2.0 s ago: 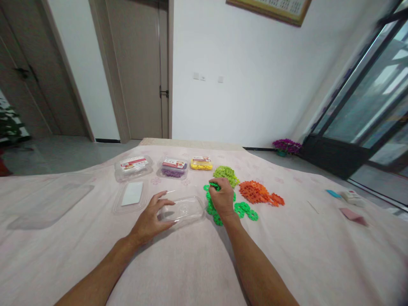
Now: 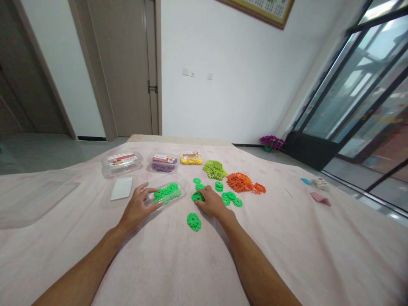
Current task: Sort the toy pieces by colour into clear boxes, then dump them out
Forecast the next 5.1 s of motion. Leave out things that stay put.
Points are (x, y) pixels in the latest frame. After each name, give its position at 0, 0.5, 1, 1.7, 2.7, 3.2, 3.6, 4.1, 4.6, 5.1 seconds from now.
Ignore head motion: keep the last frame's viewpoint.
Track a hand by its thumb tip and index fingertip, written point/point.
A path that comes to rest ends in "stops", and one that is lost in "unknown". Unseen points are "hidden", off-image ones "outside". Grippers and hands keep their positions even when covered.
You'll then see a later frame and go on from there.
handful of green toy pieces: (198, 197) (197, 197) (199, 183) hidden hidden hidden hidden hidden hidden hidden
handful of green toy pieces: (219, 186) (219, 186) (219, 186) hidden (205, 191) (208, 179) (183, 191) hidden hidden hidden
handful of green toy pieces: hidden hidden hidden hidden hidden hidden hidden (197, 184) (194, 183) (205, 175)
right hand: (197, 201)/(198, 196) (196, 201)/(194, 195) (197, 185)/(197, 181) (212, 188)/(215, 182) (204, 191)/(203, 188) (210, 182)/(208, 179) (195, 182)/(192, 178) (195, 189)/(195, 178) (197, 185)/(194, 185) (207, 178)/(204, 176)

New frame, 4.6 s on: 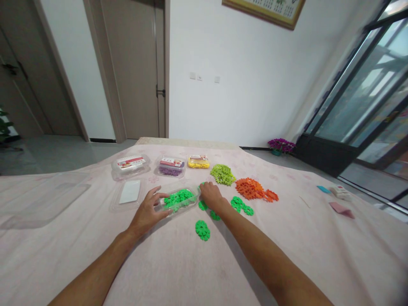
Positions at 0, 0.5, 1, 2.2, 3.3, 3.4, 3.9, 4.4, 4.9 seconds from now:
handful of green toy pieces: (202, 188) (213, 180) (186, 194) hidden hidden hidden hidden hidden hidden
left hand: (170, 209)/(169, 198) (171, 209)/(169, 198) (171, 209)/(170, 197) (170, 209)/(168, 197) (171, 210)/(169, 194) (170, 209)/(167, 192) (168, 204)/(163, 191) stops
right hand: (205, 191)/(202, 190) (215, 184)/(212, 182) (198, 178)/(194, 174) (212, 207)/(213, 196) (190, 187)/(189, 180) (197, 186)/(196, 178) (204, 244)/(199, 244) (226, 220)/(221, 217) (210, 196)/(206, 190)

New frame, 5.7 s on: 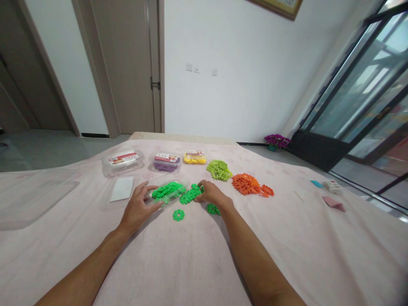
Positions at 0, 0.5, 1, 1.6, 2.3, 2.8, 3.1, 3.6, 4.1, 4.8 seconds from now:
handful of green toy pieces: (196, 190) (202, 185) (177, 185) hidden hidden hidden hidden hidden hidden hidden
handful of green toy pieces: (186, 198) (186, 198) (186, 198) (188, 200) (192, 175) hidden hidden hidden hidden hidden
handful of green toy pieces: hidden hidden hidden hidden (195, 193) (195, 193) (196, 192) (206, 193) (213, 206) (210, 204)
right hand: (196, 201)/(198, 187) (201, 191)/(202, 187) (185, 179)/(186, 167) (186, 206)/(189, 195) (189, 177)/(192, 176) (197, 188)/(198, 183) (195, 197)/(198, 190) (208, 201)/(204, 190) (219, 216)/(213, 207) (215, 214)/(212, 207)

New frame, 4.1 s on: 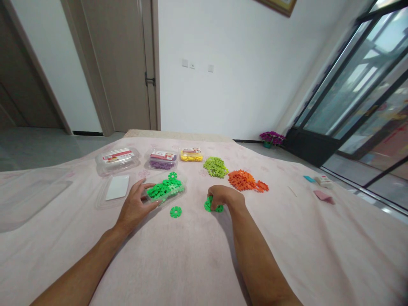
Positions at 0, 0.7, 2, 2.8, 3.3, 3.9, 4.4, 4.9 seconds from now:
clear lid with label: (117, 189) (117, 189) (117, 189) (117, 189) (109, 183) (148, 176) (164, 184) (163, 186)
right hand: (216, 211)/(210, 203) (212, 210)/(209, 203) (184, 193)/(181, 192) (175, 186)/(172, 176) (187, 182)/(182, 177) (188, 171)/(184, 167) (185, 177)/(182, 172) (185, 178)/(182, 174)

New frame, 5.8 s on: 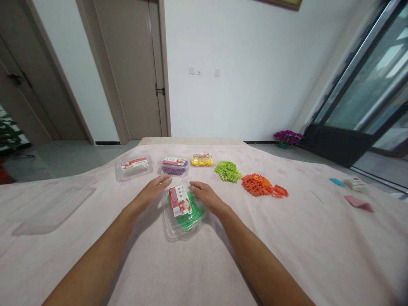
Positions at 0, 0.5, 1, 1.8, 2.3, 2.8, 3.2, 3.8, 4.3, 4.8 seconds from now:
clear plastic box: (186, 212) (186, 213) (184, 215) (185, 214) (185, 214) (184, 215) (182, 209) (182, 209) (181, 207) (177, 210)
right hand: (191, 188)/(186, 188) (197, 200)/(200, 203) (200, 191)/(202, 202) (203, 194)/(205, 202) (204, 194)/(205, 202) (202, 194)/(203, 201) (187, 214)/(202, 191) (189, 215)/(200, 190) (193, 203)/(199, 192) (196, 197)/(192, 201)

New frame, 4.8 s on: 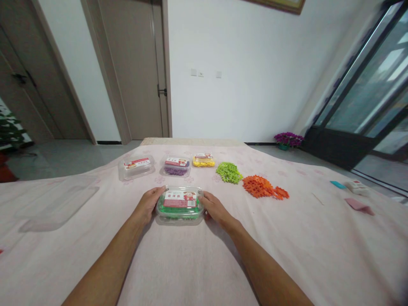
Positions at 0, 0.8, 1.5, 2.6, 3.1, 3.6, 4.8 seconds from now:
clear plastic box: (180, 209) (180, 211) (184, 161) (180, 160) stops
clear lid with label: (180, 200) (179, 201) (184, 153) (180, 153) stops
clear plastic box: (136, 170) (136, 170) (136, 170) (136, 170) (144, 185) (156, 209) (162, 209)
clear lid with label: (136, 163) (136, 163) (136, 163) (136, 163) (145, 176) (159, 196) (199, 183)
left hand: (169, 188)/(168, 192) (166, 189)/(167, 187) (163, 194)/(164, 191) (126, 170)/(116, 171) unknown
right hand: (199, 196)/(194, 201) (195, 202)/(193, 193) (196, 157)/(194, 158) (196, 189)/(194, 184) (197, 190)/(193, 186) (164, 222)/(162, 210) (215, 178)/(211, 180)

